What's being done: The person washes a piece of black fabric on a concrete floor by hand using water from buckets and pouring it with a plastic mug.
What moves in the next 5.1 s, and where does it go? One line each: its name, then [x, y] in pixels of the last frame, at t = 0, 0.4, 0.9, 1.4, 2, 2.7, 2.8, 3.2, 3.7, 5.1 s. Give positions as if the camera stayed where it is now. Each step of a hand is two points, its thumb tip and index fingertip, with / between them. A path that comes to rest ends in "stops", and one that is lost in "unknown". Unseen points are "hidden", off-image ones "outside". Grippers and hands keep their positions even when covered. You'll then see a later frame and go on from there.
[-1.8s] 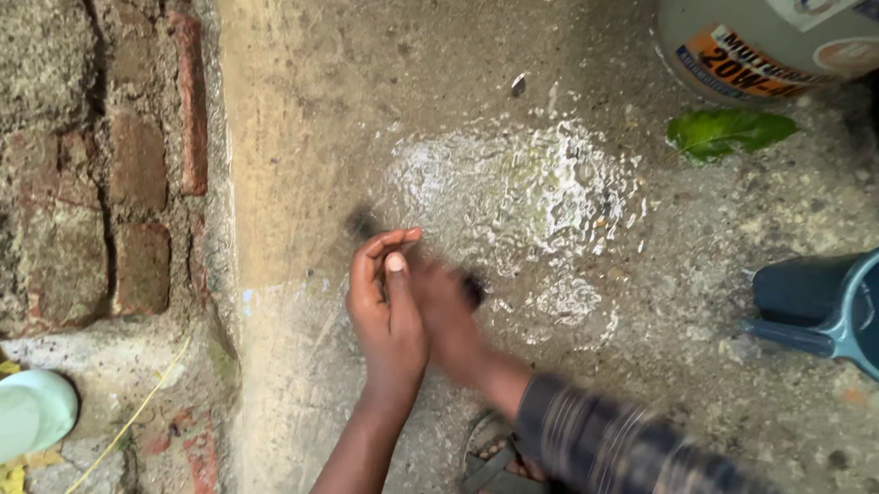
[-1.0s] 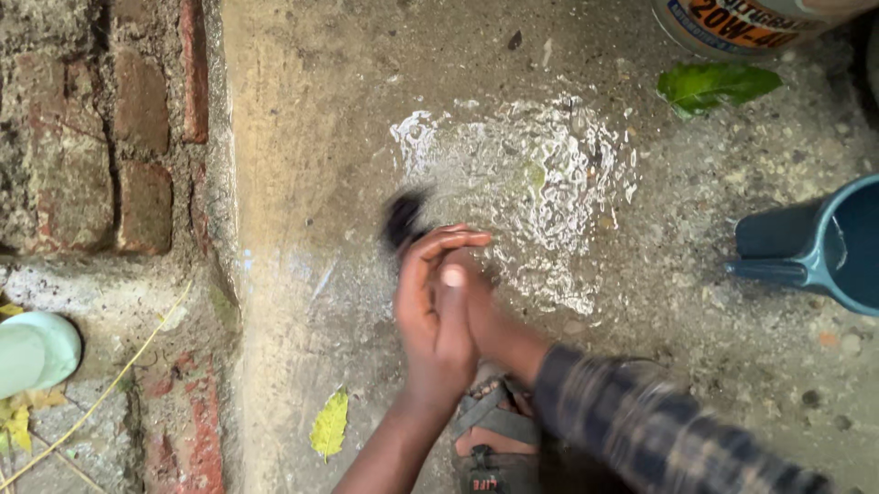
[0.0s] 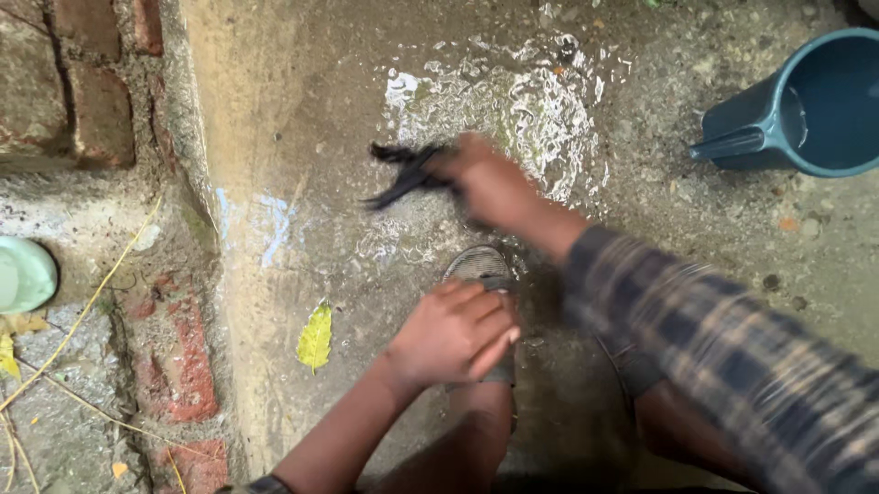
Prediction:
black wet cloth: [418, 170] [468, 124] [577, 87] [333, 263] [417, 151] [574, 56] [540, 69] [351, 237] [535, 73] [589, 85]
left hand: [507, 336]/[503, 326] [546, 380]/[534, 367] [512, 347]/[510, 340] [407, 227]/[411, 221] [402, 223]/[409, 217] [406, 208]/[418, 203] [404, 208]/[416, 204] [416, 198]/[425, 192] [424, 206]/[432, 198] [425, 185]/[422, 161]
right hand: [466, 190]/[428, 169] [472, 185]/[463, 165] [596, 97]/[596, 59] [380, 256]/[370, 234] [420, 218]/[419, 193] [578, 91]/[581, 56] [541, 104]/[542, 73] [411, 204]/[392, 180] [533, 122]/[527, 87] [604, 106]/[611, 68]

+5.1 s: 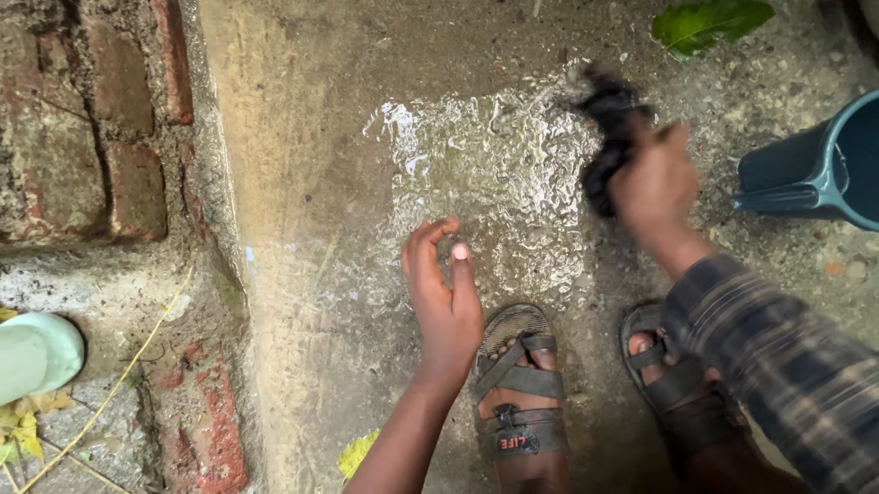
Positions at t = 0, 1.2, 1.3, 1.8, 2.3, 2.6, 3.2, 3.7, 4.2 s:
black wet cloth: [611, 134] [334, 275] [343, 321] [608, 112] [505, 207] [642, 149] [584, 55] [374, 135] outside
left hand: [458, 249]/[453, 224] [412, 232]/[407, 208] [410, 229]/[405, 206] [453, 249]/[457, 237] [462, 246]/[459, 225] [471, 251]/[466, 227] [454, 201]/[446, 176] [398, 130]/[372, 100] [362, 50]/[334, 21]
right hand: [627, 155]/[632, 118] [386, 281]/[376, 253] [398, 303]/[395, 277] [619, 161]/[613, 118] [535, 228]/[518, 205] [621, 201]/[632, 162] [591, 91]/[586, 54] [393, 207]/[369, 157] outside

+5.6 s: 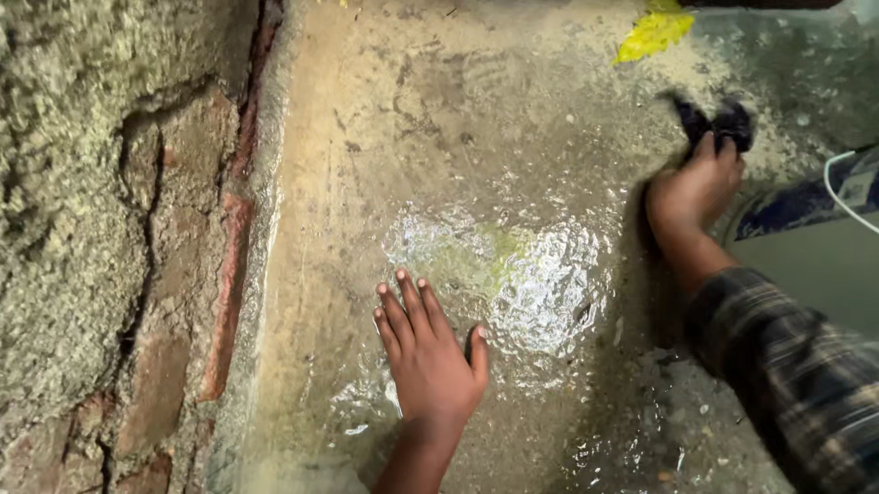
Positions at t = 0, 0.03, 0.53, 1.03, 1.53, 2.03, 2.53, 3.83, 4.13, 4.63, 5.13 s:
black wet cloth: [711, 130] [715, 126] [433, 139] [518, 92] [573, 98] [505, 292] [798, 493] [740, 206] [797, 331] [866, 367] [733, 408]
blue plastic mug: outside outside outside outside outside outside outside outside outside outside [699, 327]
left hand: [475, 326]/[414, 284] [474, 327]/[414, 285] [478, 332]/[417, 286] [478, 330]/[416, 285] [472, 330]/[412, 285] [474, 325]/[418, 278] [470, 324]/[433, 281] outside/[843, 348] outside outside/[843, 449] [638, 333]/[696, 227]
right hand: [669, 130]/[654, 140] [671, 132]/[656, 143] [470, 162]/[468, 146] [509, 126]/[500, 138] [571, 152]/[566, 123] [539, 372]/[515, 321] [798, 473]/[740, 413] [749, 213]/[733, 190] [785, 310]/[757, 289] outside/[828, 290] [759, 353]/[699, 315]

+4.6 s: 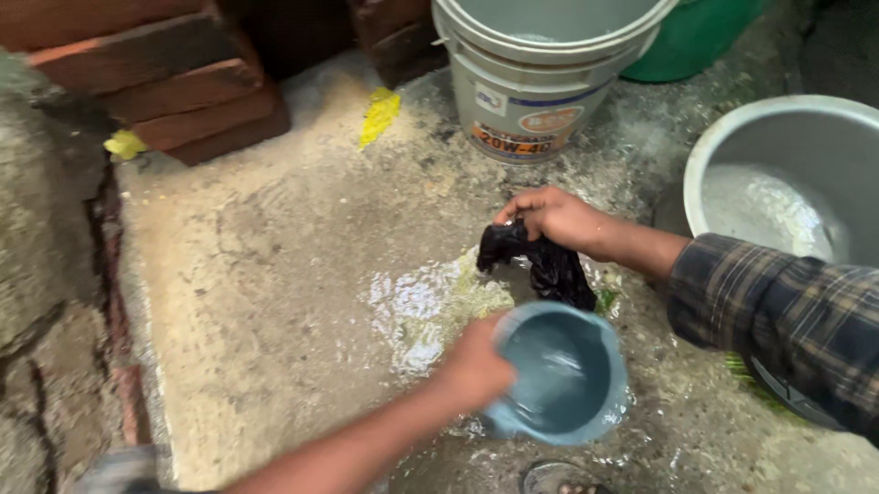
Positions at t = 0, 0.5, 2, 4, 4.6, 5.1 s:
black wet cloth: [544, 263] [460, 335] [409, 306] [454, 278] [528, 231] [299, 462]
blue plastic mug: [556, 373] [318, 310] [263, 326] [153, 337] stops
left hand: [526, 371]/[532, 325] [272, 325]/[274, 255] [266, 349]/[257, 323] [323, 383]/[320, 336] [317, 385]/[309, 336] [307, 387]/[295, 337]
right hand: [532, 235]/[499, 228] [448, 292]/[416, 286] [428, 313]/[421, 300] [462, 333]/[453, 302] [521, 268]/[518, 245] [330, 458]/[301, 432]

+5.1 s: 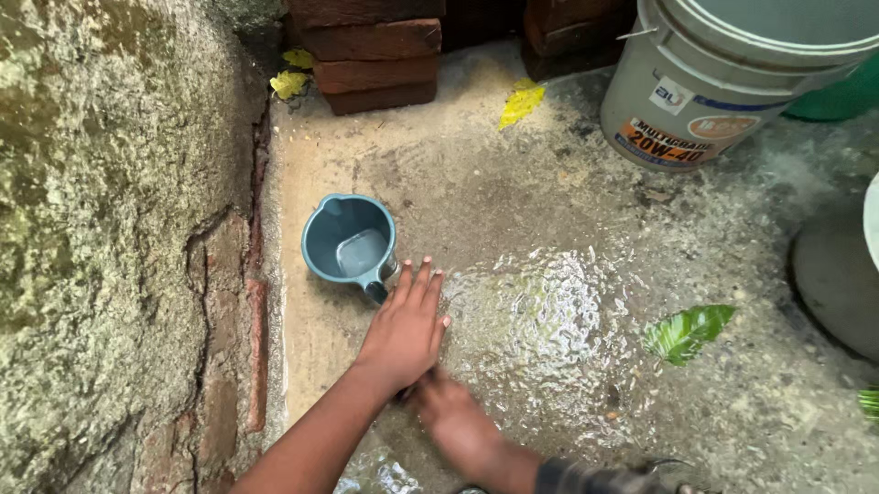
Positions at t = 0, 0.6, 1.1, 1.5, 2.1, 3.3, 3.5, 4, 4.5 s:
black wet cloth: [409, 392] [521, 265] [512, 209] [505, 244] [495, 230] [527, 258] [526, 246] [540, 218] [562, 225]
left hand: [444, 318]/[437, 271] [491, 239]/[476, 221] [496, 213]/[483, 218] [488, 216]/[476, 213] [419, 159]/[417, 166] [484, 257]/[490, 262] [424, 243]/[438, 247] [468, 220]/[426, 212] [470, 231]/[457, 232]
right hand: [437, 396]/[415, 366] [501, 233]/[517, 221] [496, 178]/[515, 184] [528, 237]/[563, 251] [574, 277]/[582, 279] [537, 229]/[524, 231] [578, 194]/[574, 209] [610, 150]/[617, 124] [633, 141]/[636, 132]

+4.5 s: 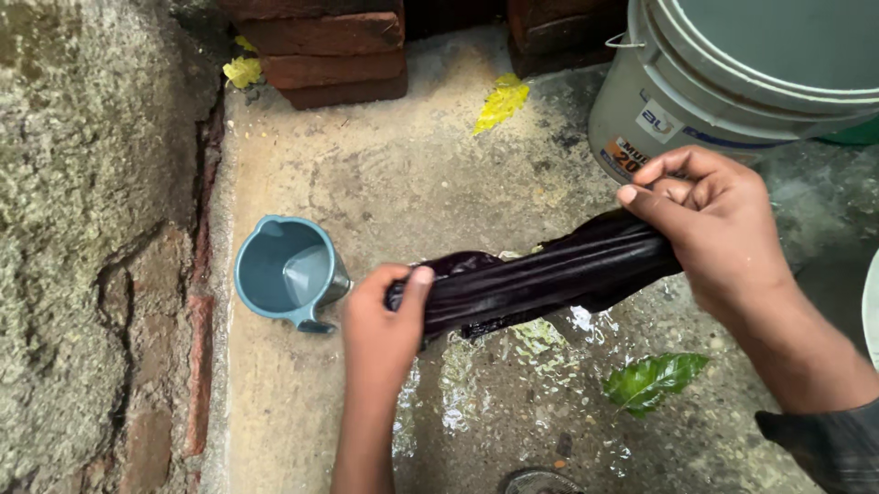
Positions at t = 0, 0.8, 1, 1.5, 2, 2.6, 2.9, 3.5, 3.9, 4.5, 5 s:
black wet cloth: [533, 281] [496, 281] [533, 248] [517, 242] [375, 325] [497, 180] [384, 233] [350, 235] [557, 118] [382, 176] [522, 82]
left hand: [428, 275]/[416, 271] [421, 250]/[399, 236] [457, 290]/[419, 272] [488, 343]/[458, 301] [438, 323]/[417, 288] [467, 314]/[421, 276] [488, 338]/[415, 279] [492, 343]/[426, 291] [485, 328]/[432, 257] [491, 350]/[460, 271] [501, 333]/[458, 237]
right hand: [626, 193]/[632, 182] [565, 243]/[529, 247] [588, 205]/[529, 211] [557, 288]/[553, 248] [406, 374]/[382, 333] [490, 233]/[478, 201] [432, 259]/[398, 244] [390, 258]/[373, 241] [546, 165]/[539, 133] [407, 209]/[384, 177] [516, 130]/[515, 98]

